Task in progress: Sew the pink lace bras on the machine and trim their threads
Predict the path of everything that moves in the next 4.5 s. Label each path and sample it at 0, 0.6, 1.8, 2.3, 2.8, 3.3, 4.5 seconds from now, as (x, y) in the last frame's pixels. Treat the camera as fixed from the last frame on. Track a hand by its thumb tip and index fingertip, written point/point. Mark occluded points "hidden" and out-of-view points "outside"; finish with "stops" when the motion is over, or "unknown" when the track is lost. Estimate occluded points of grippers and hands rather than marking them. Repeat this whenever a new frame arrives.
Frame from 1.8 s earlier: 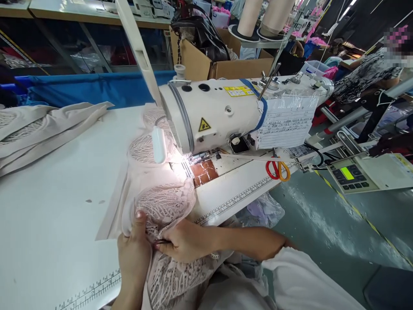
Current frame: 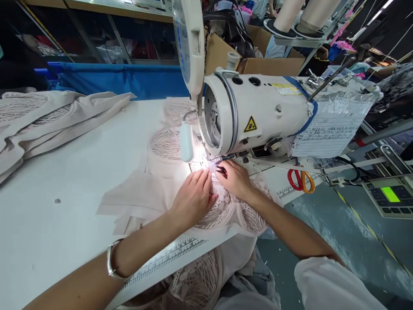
pink lace bra: (227, 209) (226, 209) (227, 208) (224, 208) (219, 200) (217, 194) (217, 186)
black thread snips: (222, 171) (217, 181) (218, 177) (216, 178) (222, 177) (233, 185) (226, 177)
left hand: (215, 192)/(212, 175) (217, 194)/(214, 179) (214, 191)/(212, 177) (201, 189)/(211, 186) (210, 189)/(207, 183) (213, 191)/(213, 185) (213, 190)/(211, 176)
right hand: (218, 171)/(218, 171) (217, 174)/(212, 169) (220, 176)/(216, 171) (224, 173)/(213, 172) (226, 174)/(219, 176) (231, 182)/(224, 179) (230, 172)/(212, 170)

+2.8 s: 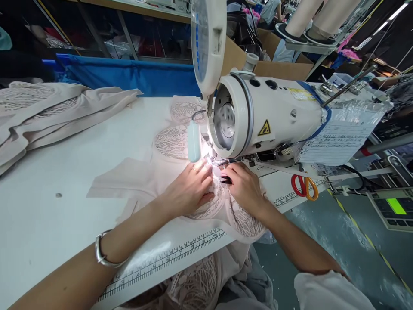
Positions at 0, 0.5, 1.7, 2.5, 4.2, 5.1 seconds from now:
pink lace bra: (225, 203) (221, 197) (220, 189) (223, 189) (224, 181) (224, 181)
pink lace bra: (174, 133) (174, 133) (174, 133) (174, 133) (153, 128) (84, 123)
black thread snips: (226, 179) (236, 188) (230, 180) (239, 186) (219, 240) (165, 159)
left hand: (213, 191)/(210, 184) (217, 193)/(217, 187) (217, 192)/(215, 177) (216, 189)/(216, 176) (143, 102)/(146, 111) outside/(55, 63)
right hand: (230, 176)/(222, 178) (235, 185)/(227, 181) (234, 174)/(216, 172) (241, 177)/(226, 176) (212, 229)/(207, 228) (168, 140)/(167, 151)

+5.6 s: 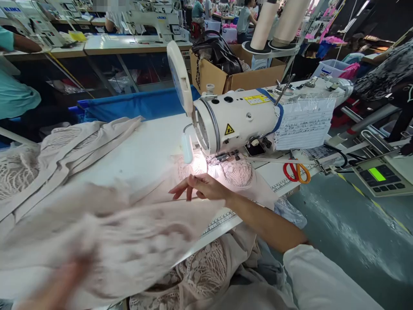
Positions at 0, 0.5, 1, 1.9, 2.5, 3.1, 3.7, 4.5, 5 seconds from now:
pink lace bra: (156, 203) (192, 246) (221, 299) (231, 280) (245, 286) (246, 257) (226, 264) stops
black thread snips: (193, 197) (226, 239) (261, 247) (248, 214) (283, 257) (260, 251) (280, 231) (269, 214) (281, 220)
right hand: (178, 182)/(177, 205) (221, 246)/(216, 252) (266, 286)/(261, 262) (242, 221)/(252, 228) (291, 298)/(289, 287) (243, 254)/(245, 266) (267, 241)/(267, 243) (253, 218)/(258, 216) (261, 229)/(267, 230)

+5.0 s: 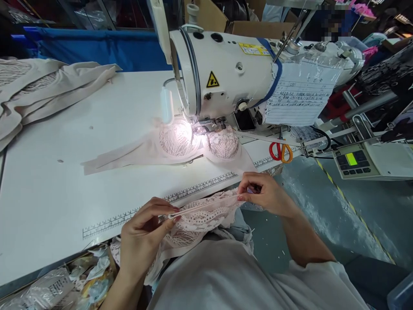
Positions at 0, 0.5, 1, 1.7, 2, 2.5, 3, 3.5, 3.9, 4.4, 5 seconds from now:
pink lace bra: (197, 220) (194, 224) (217, 227) (217, 219) (217, 218) (219, 217) (220, 216) (228, 218) (222, 218) (223, 218) (227, 218)
black thread snips: (254, 189) (251, 188) (234, 207) (246, 195) (249, 194) (251, 188) (250, 186) (253, 191) (236, 188) (235, 192) (262, 205)
left hand: (178, 215)/(177, 215) (178, 212)/(176, 212) (221, 214)/(221, 220) (219, 203)/(215, 212) (219, 202)/(215, 211) (220, 203)/(215, 212) (219, 201)/(213, 213) (233, 200)/(232, 205) (234, 197)/(231, 199) (233, 201)/(231, 205) (214, 184)/(220, 179)
right hand: (233, 195)/(239, 197) (234, 194)/(241, 197) (221, 210)/(226, 213) (231, 202)/(231, 190) (231, 202)/(232, 191) (235, 194)/(240, 193) (234, 192)/(245, 190) (234, 197)/(240, 190) (242, 187)/(232, 196) (226, 196)/(229, 191) (263, 233)/(267, 225)

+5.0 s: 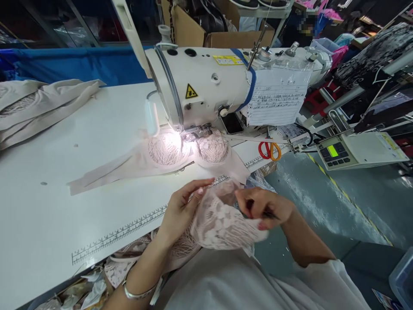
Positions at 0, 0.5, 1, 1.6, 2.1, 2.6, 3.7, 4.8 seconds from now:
pink lace bra: (192, 153) (192, 153) (192, 153) (186, 149) (181, 147) (180, 149) (181, 148) (177, 147)
pink lace bra: (219, 222) (203, 231) (179, 240) (177, 228) stops
black thread snips: (253, 205) (276, 202) (208, 212) (209, 143) (206, 146) (204, 150) (203, 144) (202, 152)
right hand: (255, 232)/(260, 224) (257, 214)/(253, 213) (211, 212)/(210, 212) (208, 143)/(208, 140) unknown

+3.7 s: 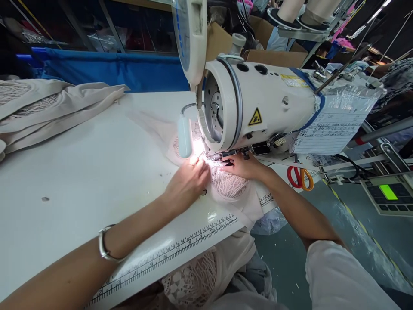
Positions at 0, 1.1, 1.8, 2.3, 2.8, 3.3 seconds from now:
pink lace bra: (210, 171) (206, 169) (204, 169) (204, 166) (203, 162) (196, 166)
black thread snips: (228, 163) (225, 172) (225, 172) (223, 173) (229, 170) (230, 178)
left hand: (203, 174)/(206, 168) (211, 183)/(212, 170) (199, 174)/(210, 165) (194, 169)/(207, 164) (210, 180)/(211, 188) (206, 178)/(214, 176)
right hand: (221, 169)/(221, 164) (234, 169)/(214, 165) (232, 171)/(214, 166) (230, 172)/(213, 167) (226, 169)/(215, 167) (226, 168)/(216, 174)

